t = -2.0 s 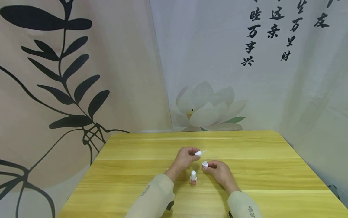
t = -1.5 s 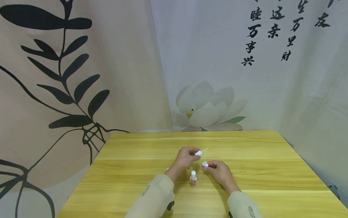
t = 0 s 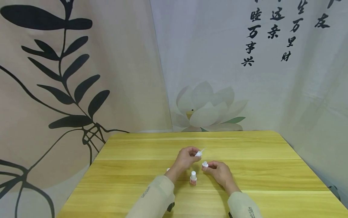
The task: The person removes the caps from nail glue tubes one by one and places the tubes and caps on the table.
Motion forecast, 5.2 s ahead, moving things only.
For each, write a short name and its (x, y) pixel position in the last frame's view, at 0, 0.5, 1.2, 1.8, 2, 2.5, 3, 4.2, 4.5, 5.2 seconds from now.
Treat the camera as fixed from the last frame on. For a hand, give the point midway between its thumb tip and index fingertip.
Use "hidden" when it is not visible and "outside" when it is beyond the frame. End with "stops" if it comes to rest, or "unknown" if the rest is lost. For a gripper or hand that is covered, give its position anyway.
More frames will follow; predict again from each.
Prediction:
white glue cap with brush: (198, 154) (199, 154) (199, 155) (199, 155) (199, 155) (199, 154) (198, 153) (192, 143) (187, 141) (171, 138)
left hand: (197, 155) (197, 155) (197, 155) (197, 155) (197, 155) (198, 155) (197, 154) (190, 144) (186, 143) (170, 139)

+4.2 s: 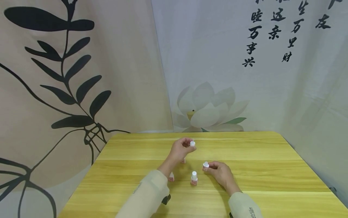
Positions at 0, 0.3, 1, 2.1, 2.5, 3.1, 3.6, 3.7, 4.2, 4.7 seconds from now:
white glue cap with brush: (192, 144) (188, 142) (172, 138) (153, 143) (153, 147) (152, 151) (153, 154) stops
left hand: (191, 145) (187, 143) (171, 139) (152, 144) (151, 148) (150, 152) (151, 156) stops

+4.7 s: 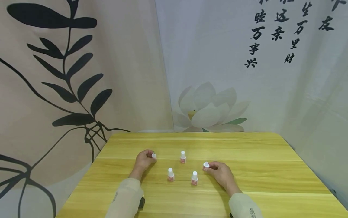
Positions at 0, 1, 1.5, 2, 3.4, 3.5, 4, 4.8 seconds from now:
left hand: (152, 157) (142, 145) (147, 137) (160, 142) (174, 153) (175, 153) (179, 155) (181, 157)
right hand: (201, 168) (202, 167) (202, 168) (204, 161) (186, 144) (184, 145) (180, 146) (179, 151)

